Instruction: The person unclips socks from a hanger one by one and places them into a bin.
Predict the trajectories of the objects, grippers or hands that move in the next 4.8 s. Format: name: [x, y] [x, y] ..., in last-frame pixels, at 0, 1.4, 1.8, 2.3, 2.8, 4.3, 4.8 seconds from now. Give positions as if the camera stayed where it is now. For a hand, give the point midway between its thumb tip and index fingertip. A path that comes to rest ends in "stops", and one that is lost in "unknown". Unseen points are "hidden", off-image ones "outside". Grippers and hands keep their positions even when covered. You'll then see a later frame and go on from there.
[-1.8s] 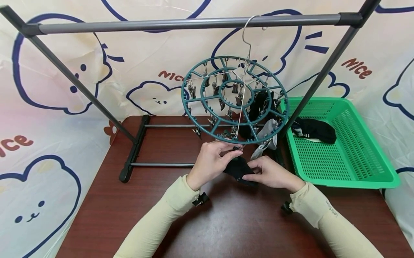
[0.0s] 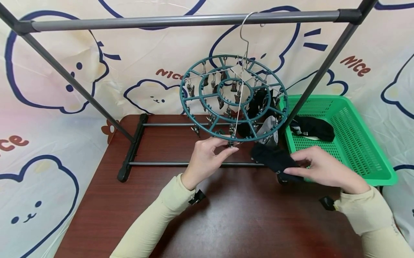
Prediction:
black sock: [276, 161] [339, 108] [345, 114] [347, 114] [340, 117] [326, 127] [325, 126]
right hand: [283, 173] [339, 127] [346, 129] [350, 127] [344, 125] [336, 131] unknown

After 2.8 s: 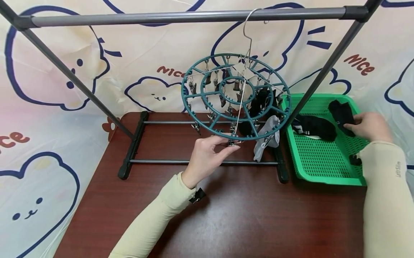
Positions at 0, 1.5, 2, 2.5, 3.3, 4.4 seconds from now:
black sock: [343, 116] [328, 126] stops
gray sock: [261, 146] [261, 146] [261, 146] [261, 146] [261, 146] [255, 153]
left hand: [234, 143] [235, 144] [235, 144] [235, 144] [229, 144] [218, 138]
right hand: [346, 125] [338, 131] unknown

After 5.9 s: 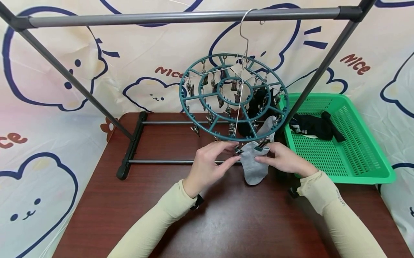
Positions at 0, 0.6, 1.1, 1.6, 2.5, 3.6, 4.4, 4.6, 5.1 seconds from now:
gray sock: [254, 163] [259, 164] [259, 167] [258, 169] [258, 169] [260, 169] [290, 153] [304, 140] [338, 108]
left hand: [235, 152] [266, 164] [260, 141] [266, 139] [264, 140] stops
right hand: [253, 159] [255, 157] [254, 158] [253, 160] [254, 161] [253, 162] [287, 150] [303, 134] [338, 96]

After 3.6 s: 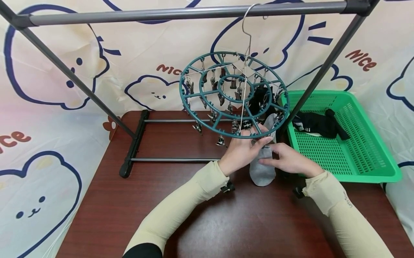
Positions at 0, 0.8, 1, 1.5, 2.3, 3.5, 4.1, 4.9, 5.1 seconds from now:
gray sock: [263, 168] [293, 152] [307, 138] [343, 106] [351, 100] [310, 121] [310, 126] stops
left hand: [266, 136] [266, 138] [265, 138] [265, 137] [264, 138] [265, 137] [265, 138] [268, 147] [274, 162]
right hand: [256, 160] [290, 148] [306, 133] [343, 94] [361, 89] [298, 111] [294, 119] stops

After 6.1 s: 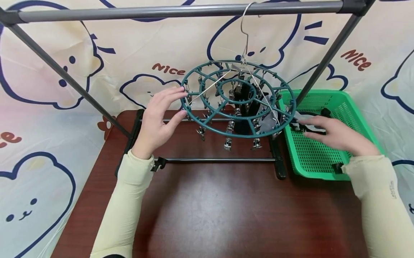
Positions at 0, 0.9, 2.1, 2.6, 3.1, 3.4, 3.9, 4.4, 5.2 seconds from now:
round teal clip hanger: [238, 96] [242, 97] [242, 96] [246, 97] [248, 96] stops
left hand: [183, 103] [201, 128] [178, 103] [190, 115] [202, 127] [208, 131] [198, 121] [192, 112] [206, 127]
right hand: [296, 128] [286, 123] [291, 109] [298, 103] [274, 131] [271, 129] [286, 118] [294, 110] [297, 110]

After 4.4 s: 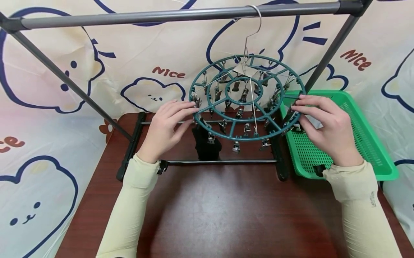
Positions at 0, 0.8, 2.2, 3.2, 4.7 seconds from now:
black sock: [211, 147] [211, 147] [211, 147] [211, 147] [266, 176]
left hand: [192, 115] [205, 129] [202, 124] [200, 125] [198, 126]
right hand: [293, 111] [296, 111] [282, 123] [274, 133] [257, 159]

